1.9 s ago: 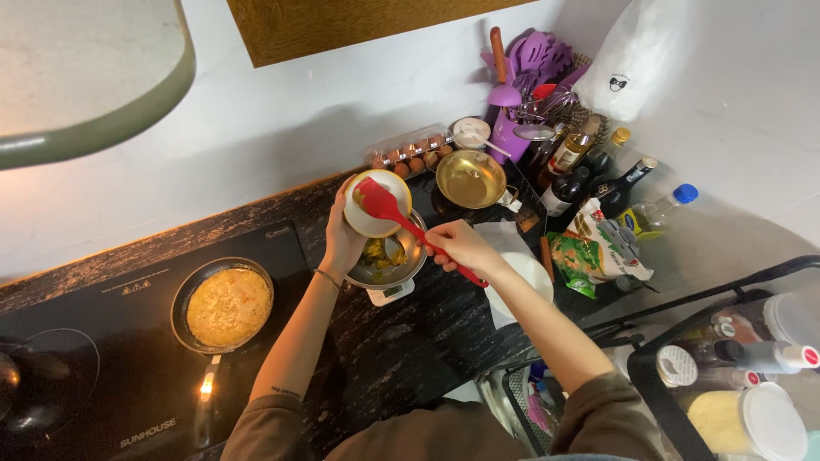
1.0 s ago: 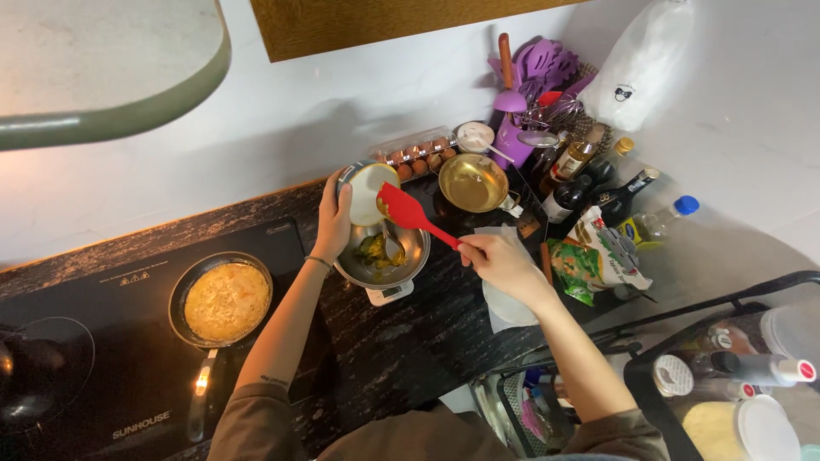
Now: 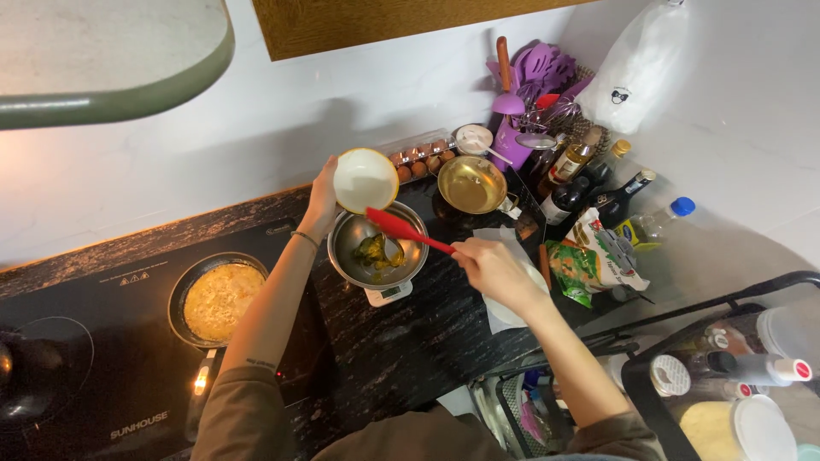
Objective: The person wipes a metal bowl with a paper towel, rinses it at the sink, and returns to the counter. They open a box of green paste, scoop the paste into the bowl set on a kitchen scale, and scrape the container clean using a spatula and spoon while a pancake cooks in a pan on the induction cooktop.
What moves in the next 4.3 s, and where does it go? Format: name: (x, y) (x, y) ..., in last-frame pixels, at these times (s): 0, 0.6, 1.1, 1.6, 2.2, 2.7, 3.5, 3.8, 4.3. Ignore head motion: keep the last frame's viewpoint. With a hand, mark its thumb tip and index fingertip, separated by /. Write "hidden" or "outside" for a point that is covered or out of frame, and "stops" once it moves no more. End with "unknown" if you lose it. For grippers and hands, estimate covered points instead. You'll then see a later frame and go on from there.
small white ceramic bowl: (365, 181) (380, 188) (379, 185) (309, 171) (318, 196) (323, 196) (328, 181) stops
red silicone spatula: (423, 238) (432, 236) (407, 235) (434, 236) (445, 236) (445, 238) (453, 243) (453, 239) (440, 232)
metal spoon: (388, 243) (388, 243) (388, 243) (388, 243) (388, 243) (388, 243) (388, 243) (427, 163) (412, 116)
left hand: (330, 159)/(351, 164) (359, 163)/(362, 160) (356, 164)/(359, 161) (277, 166)/(293, 166) (291, 191)/(292, 196) (305, 178)/(284, 183) (364, 205)/(359, 207) (361, 205)/(369, 194) (349, 186)/(342, 188)
right hand: (458, 257)/(454, 248) (455, 242)/(461, 243) (434, 241)/(439, 243) (455, 241)/(457, 244) (465, 250)/(465, 258) (465, 251)/(463, 260) (472, 259)/(472, 269) (474, 258)/(472, 258) (461, 248)/(462, 236)

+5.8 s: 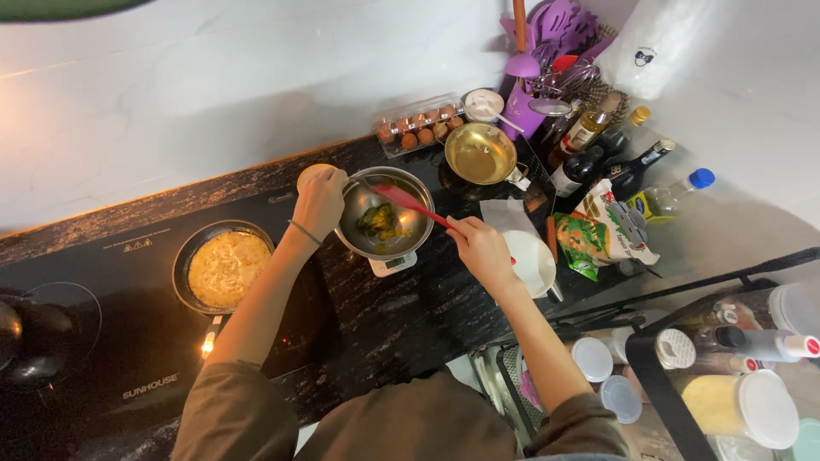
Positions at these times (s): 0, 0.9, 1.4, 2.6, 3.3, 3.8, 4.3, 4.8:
red silicone spatula: (434, 216) (428, 208) (430, 206) (431, 221) (424, 217) (427, 229) (427, 221) (435, 235)
metal spoon: (357, 182) (355, 182) (355, 175) (340, 177) (349, 184) stops
right hand: (449, 231)/(449, 218) (445, 223)/(444, 212) (447, 219)/(445, 207) (444, 231)/(444, 224) (442, 231)/(443, 224) (440, 239)/(439, 233) (439, 231)/(439, 225) (446, 245)/(448, 239)

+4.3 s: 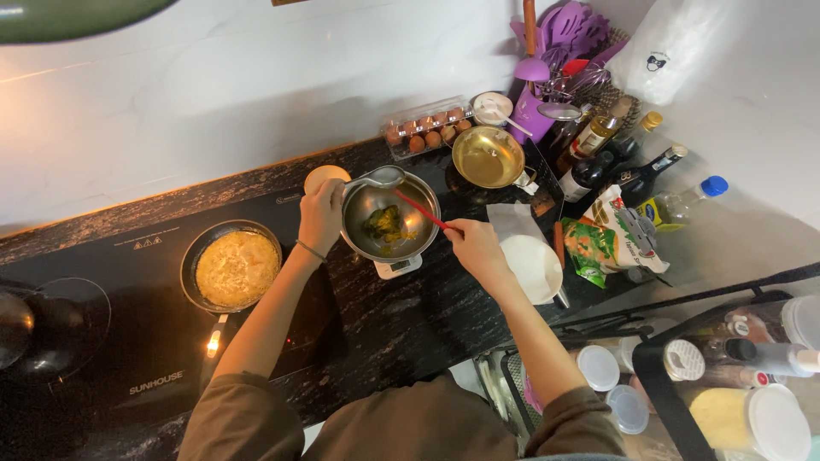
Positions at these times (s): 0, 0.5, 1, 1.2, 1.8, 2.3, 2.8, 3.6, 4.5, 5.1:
red silicone spatula: (436, 219) (442, 233) (436, 235) (420, 234) (429, 228) (409, 240) (430, 224) (434, 218) (439, 212) (392, 239)
metal spoon: (363, 181) (361, 183) (349, 204) (346, 207) (350, 211) (347, 210) (347, 207) (348, 207) (348, 210) (345, 220)
left hand: (340, 188)/(342, 185) (339, 189)/(341, 185) (326, 211)/(332, 202) (324, 218)/(329, 210) (322, 226)/(330, 217) (320, 226)/(329, 219) (319, 227)/(329, 219) (319, 228)/(330, 221) (321, 227)/(330, 219) (330, 223)/(339, 217)
right hand: (446, 230)/(447, 224) (454, 243)/(455, 238) (441, 259)/(445, 253) (429, 259)/(438, 253) (441, 250)/(447, 245) (429, 258)/(428, 247) (440, 248)/(446, 240) (445, 241)/(446, 228) (447, 239)/(451, 228) (415, 260)/(413, 249)

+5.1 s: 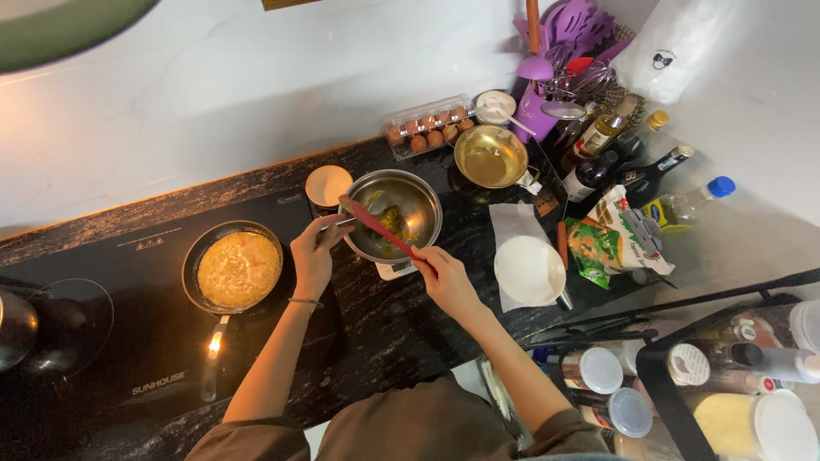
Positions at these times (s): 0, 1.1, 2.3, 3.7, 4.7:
red silicone spatula: (395, 239) (422, 219) (428, 213) (429, 236) (437, 227)
metal spoon: (348, 220) (362, 225) (347, 209) (351, 176) (348, 172)
left hand: (334, 224)/(343, 217) (342, 230)/(350, 221) (318, 224)/(326, 216) (324, 178)/(330, 178) (325, 173)/(330, 178)
right hand: (417, 261)/(416, 249) (436, 239)/(434, 231) (439, 239)/(441, 227) (450, 255)/(448, 240) (456, 245)/(453, 233)

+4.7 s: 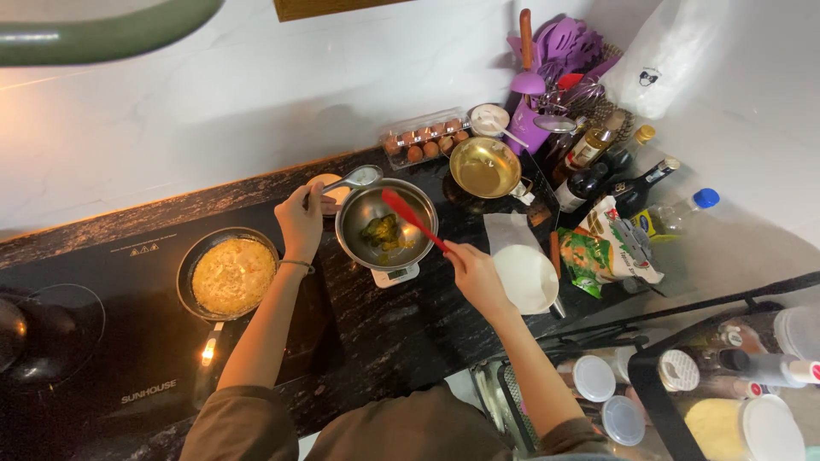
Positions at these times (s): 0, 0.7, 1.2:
red silicone spatula: (430, 236) (421, 226) (428, 216)
right hand: (450, 253)/(447, 241) (439, 244)/(435, 233) (446, 237)/(442, 224)

